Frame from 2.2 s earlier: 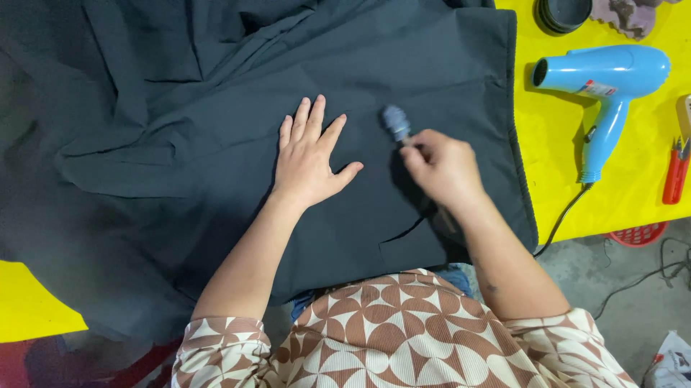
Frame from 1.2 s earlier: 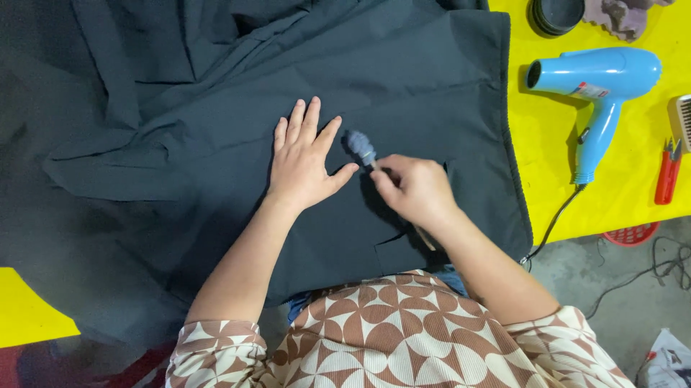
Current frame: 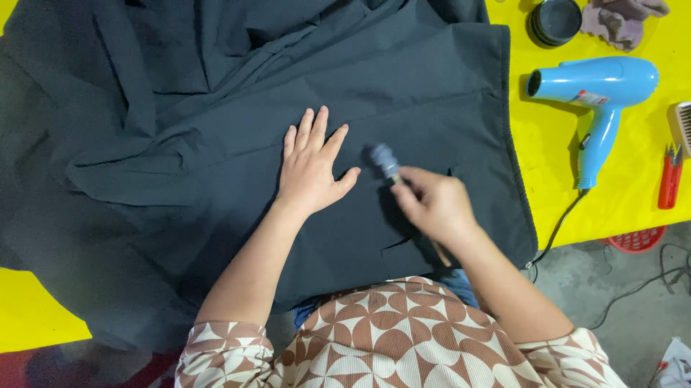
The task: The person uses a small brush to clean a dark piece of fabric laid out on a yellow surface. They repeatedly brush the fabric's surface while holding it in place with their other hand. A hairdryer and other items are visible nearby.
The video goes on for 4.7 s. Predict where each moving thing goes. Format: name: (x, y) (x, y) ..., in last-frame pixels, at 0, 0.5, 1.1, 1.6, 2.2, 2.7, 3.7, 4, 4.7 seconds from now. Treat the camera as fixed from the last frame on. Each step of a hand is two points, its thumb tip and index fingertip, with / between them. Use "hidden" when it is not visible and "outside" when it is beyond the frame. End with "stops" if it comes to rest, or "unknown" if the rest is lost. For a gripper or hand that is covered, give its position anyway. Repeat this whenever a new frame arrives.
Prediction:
small brush with blue-grey padded tip: (397, 180) (425, 174) (435, 166) (431, 155) (381, 141) (361, 146) (397, 138) (384, 131) (368, 124)
left hand: (356, 171)/(345, 129) (351, 170)/(344, 130) (351, 169)/(345, 131) (353, 164)/(351, 143) (334, 142)/(314, 86) (336, 142)/(308, 83) (343, 79)/(335, 64) (336, 69)/(334, 77) (326, 66)/(331, 56)
right hand: (400, 186)/(399, 172) (425, 183)/(424, 171) (431, 175)/(434, 163) (428, 165)/(429, 148) (386, 152)/(378, 124) (370, 156)/(361, 130) (400, 162)/(408, 143) (386, 164)/(387, 159) (378, 159)/(375, 132)

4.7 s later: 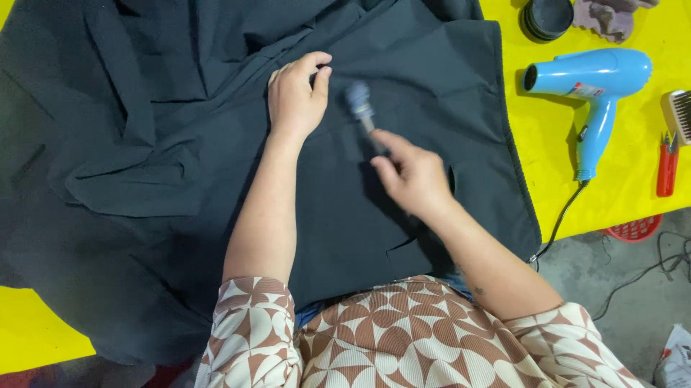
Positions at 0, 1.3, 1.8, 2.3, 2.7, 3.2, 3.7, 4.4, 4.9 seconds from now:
small brush with blue-grey padded tip: (369, 125) (370, 160) (408, 147) (422, 140) (429, 142) (430, 148) (436, 147) (427, 140) (427, 139)
left hand: (324, 70)/(330, 60) (329, 74)/(327, 62) (330, 77)/(329, 66) (332, 80)/(330, 69) (333, 77)/(324, 72) (330, 81)/(318, 77) (329, 83)/(317, 79) (318, 73)/(313, 70) (315, 71)/(312, 73)
right hand: (380, 160)/(377, 133) (391, 188)/(381, 164) (421, 181)/(414, 153) (435, 171)/(430, 146) (442, 169)/(440, 148) (445, 172)/(441, 157) (448, 172)/(445, 158) (439, 167)/(437, 157) (440, 162)/(437, 156)

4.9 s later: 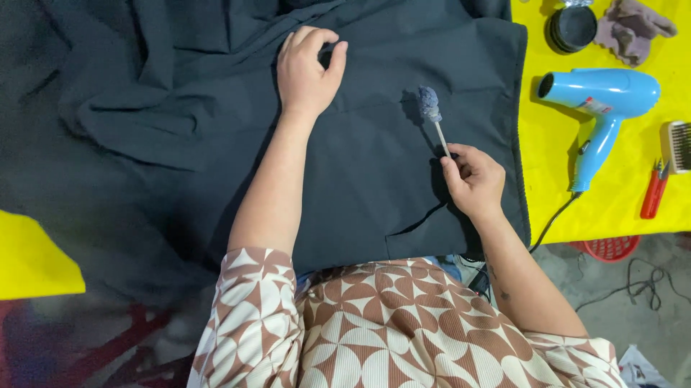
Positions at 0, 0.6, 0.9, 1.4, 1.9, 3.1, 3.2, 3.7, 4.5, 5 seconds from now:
small brush with blue-grey padded tip: (438, 129) (439, 127) (406, 128) (443, 125) (446, 126) (444, 132) (431, 134) (448, 133) (413, 166) (499, 137)
left hand: (341, 43)/(337, 45) (376, 93)/(384, 80) (381, 115)/(375, 70) (379, 115)/(377, 71) (377, 107)/(374, 71) (373, 109)/(375, 73) (373, 109)/(375, 74) (373, 108)/(374, 74) (376, 105)/(376, 72) (420, 175)/(431, 126)
right hand: (447, 154)/(445, 148) (447, 153)/(448, 147) (421, 161)/(417, 134) (448, 161)/(445, 137) (453, 158)/(451, 134) (448, 162)/(447, 139) (437, 165)/(435, 140) (451, 163)/(449, 139) (428, 194)/(422, 171) (498, 164)/(503, 145)

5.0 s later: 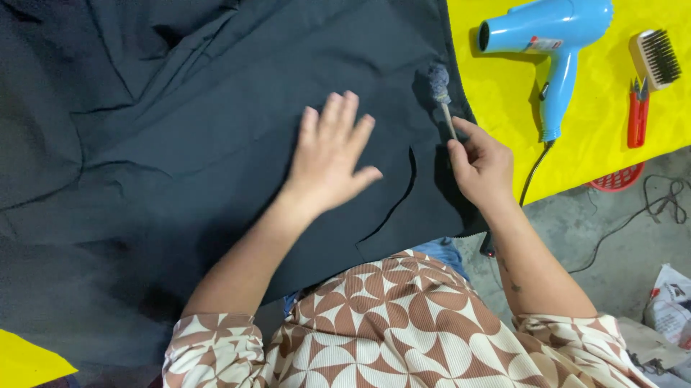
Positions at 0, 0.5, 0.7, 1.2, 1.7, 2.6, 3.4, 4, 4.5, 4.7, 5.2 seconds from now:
small brush with blue-grey padded tip: (446, 110) (432, 139) (403, 186) (434, 141) (429, 161) (452, 139) (442, 128) (457, 113) (459, 120) (429, 138) (464, 120)
left hand: (373, 172)/(368, 119) (355, 196)/(346, 143) (332, 194)/(318, 147) (420, 221)/(430, 187) (404, 224)/(411, 188) (419, 185)/(414, 137) (413, 174)/(411, 129) (413, 174)/(411, 129) (413, 175)/(412, 130) (413, 177)/(409, 130) (409, 175)/(406, 129)
right hand: (452, 140)/(453, 117) (443, 170)/(438, 152) (428, 208)/(415, 193) (446, 169)/(444, 143) (442, 187)/(438, 162) (465, 168)/(460, 145) (457, 156)/(452, 131) (464, 145)/(461, 119) (465, 149)/(460, 124) (440, 164)/(436, 140) (465, 147)/(469, 127)

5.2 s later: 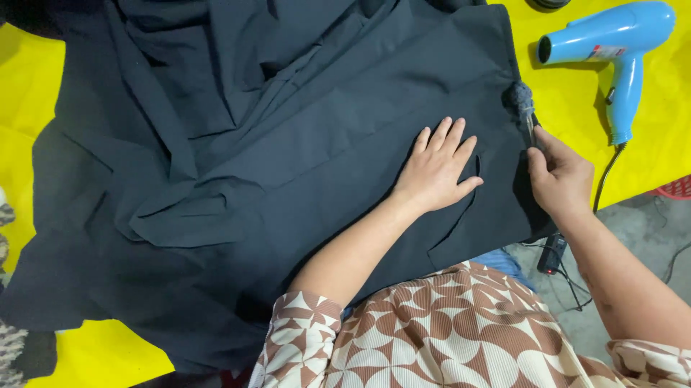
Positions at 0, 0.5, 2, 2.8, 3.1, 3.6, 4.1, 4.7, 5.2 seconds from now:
small brush with blue-grey padded tip: (530, 125) (509, 142) (468, 117) (502, 102) (468, 118) (474, 116) (491, 106) (504, 102) (484, 110)
left hand: (478, 179)/(472, 137) (472, 183)/(467, 140) (422, 108)/(418, 81) (425, 108)/(427, 98) (424, 107)/(427, 97) (424, 107)/(427, 96) (424, 109)/(428, 97) (424, 110)/(426, 98) (431, 112)/(428, 97)
right hand: (533, 150)/(535, 131) (523, 162)/(521, 145) (481, 141)/(474, 118) (513, 125)/(502, 102) (485, 142)/(474, 118) (487, 138)/(481, 115) (496, 136)/(497, 110) (510, 128)/(504, 102) (495, 128)/(486, 103)

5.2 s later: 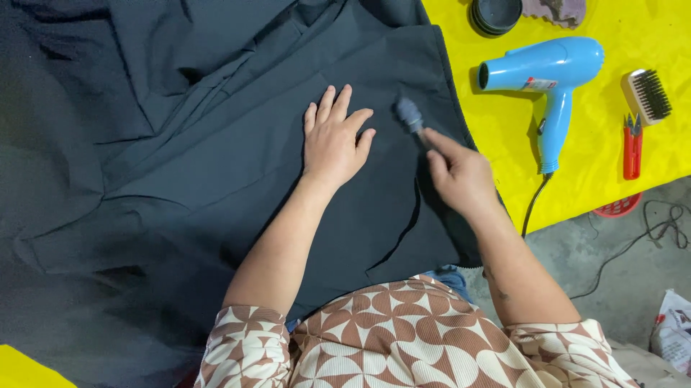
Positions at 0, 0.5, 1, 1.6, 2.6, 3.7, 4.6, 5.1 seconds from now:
small brush with blue-grey padded tip: (421, 135) (406, 141) (395, 143) (397, 145) (419, 131) (493, 82) (506, 29) (505, 30)
right hand: (431, 154)/(423, 128) (416, 162)/(410, 138) (407, 166)/(401, 143) (410, 169)/(404, 146) (427, 161)/(423, 132) (496, 115)/(497, 88) (513, 42)/(512, 26) (509, 42)/(510, 26)

